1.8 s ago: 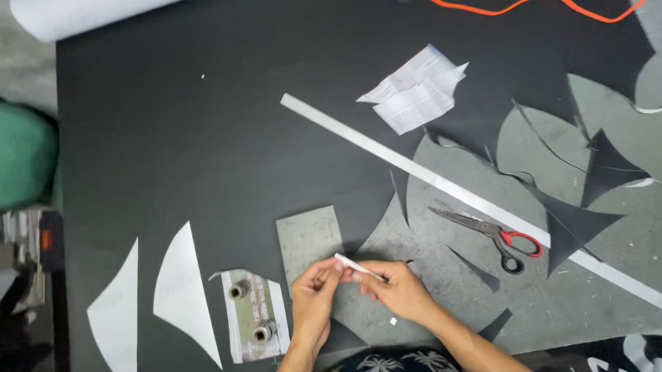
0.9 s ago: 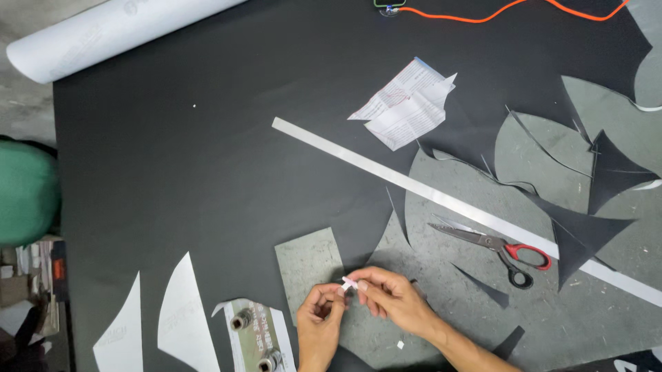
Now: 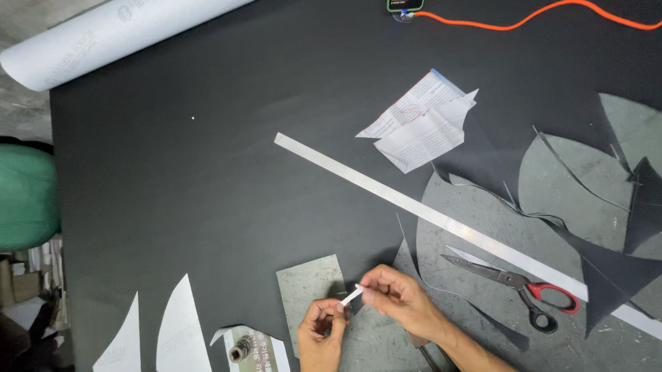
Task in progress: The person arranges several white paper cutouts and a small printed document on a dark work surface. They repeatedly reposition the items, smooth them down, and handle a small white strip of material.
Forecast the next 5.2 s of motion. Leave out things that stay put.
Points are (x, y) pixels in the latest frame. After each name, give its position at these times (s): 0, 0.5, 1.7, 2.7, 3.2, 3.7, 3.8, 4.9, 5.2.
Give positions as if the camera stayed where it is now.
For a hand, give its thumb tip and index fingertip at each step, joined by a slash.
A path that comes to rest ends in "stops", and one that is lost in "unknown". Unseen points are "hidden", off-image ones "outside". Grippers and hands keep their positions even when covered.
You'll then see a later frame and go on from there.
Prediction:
white peel-off marking pencil: (370, 292) (384, 294) (381, 299) (387, 290) (389, 285) (402, 288) (404, 287) (404, 269) (411, 265)
left hand: (341, 307)/(342, 305) (338, 311)/(337, 311) (325, 320)/(323, 318) (319, 325)/(318, 322) (317, 325)/(316, 323) (317, 325)/(316, 322) (316, 325)/(316, 322) (309, 326)/(309, 324) (310, 327)/(310, 324)
right hand: (366, 297)/(363, 292) (374, 284)/(364, 289) (375, 300)/(370, 294) (381, 289)/(374, 284) (385, 284)/(376, 282) (390, 276)/(382, 273) (393, 274)/(383, 274) (396, 267)/(392, 264) (405, 255)/(394, 262)

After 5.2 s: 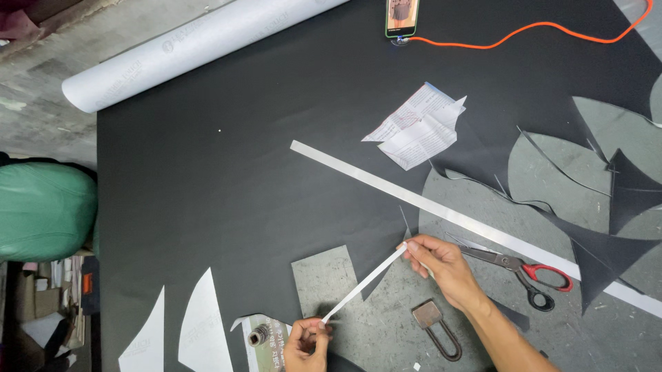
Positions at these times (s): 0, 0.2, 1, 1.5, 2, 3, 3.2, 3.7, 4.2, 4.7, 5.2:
white peel-off marking pencil: (416, 255) (416, 255) (424, 251) (400, 267) (404, 288) (405, 287) (405, 288) (400, 292) (435, 279) (401, 306) (397, 313)
curled white-pink paper strip: (364, 283) (364, 284) (367, 278) (369, 281) (372, 291) (369, 290) (366, 292) (366, 294) outside outside outside
left hand: (323, 325)/(322, 323) (322, 326)/(322, 323) (323, 326)/(323, 324) (356, 295)/(348, 273) (380, 291)/(383, 280) (380, 289)/(382, 280) (376, 290)/(377, 284) (353, 296)/(360, 289) outside (385, 303)/(379, 284) (382, 320)/(386, 311)
right hand: (409, 246)/(400, 254) (407, 256)/(404, 248) (416, 238)/(404, 242) (391, 271)/(383, 267) (390, 294)/(388, 283) (391, 288)/(386, 283) (391, 292)/(384, 287) (394, 295)/(387, 291) (423, 265)/(413, 269) (395, 294)/(386, 299) (395, 307)/(392, 314)

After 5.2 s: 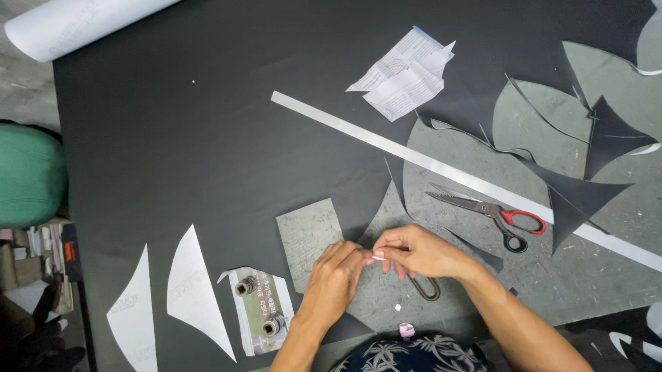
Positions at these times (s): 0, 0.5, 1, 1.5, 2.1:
white peel-off marking pencil: (381, 258) (381, 259) (387, 252) (381, 246) (374, 241)
left hand: (366, 265)/(370, 256) (365, 257)/(367, 252) (371, 258)/(372, 251) (369, 251)/(371, 244) (359, 242)/(364, 238)
right hand: (379, 254)/(376, 260) (383, 255)/(377, 262) (387, 245)/(380, 254) (382, 246)/(375, 247) (374, 241)/(368, 239)

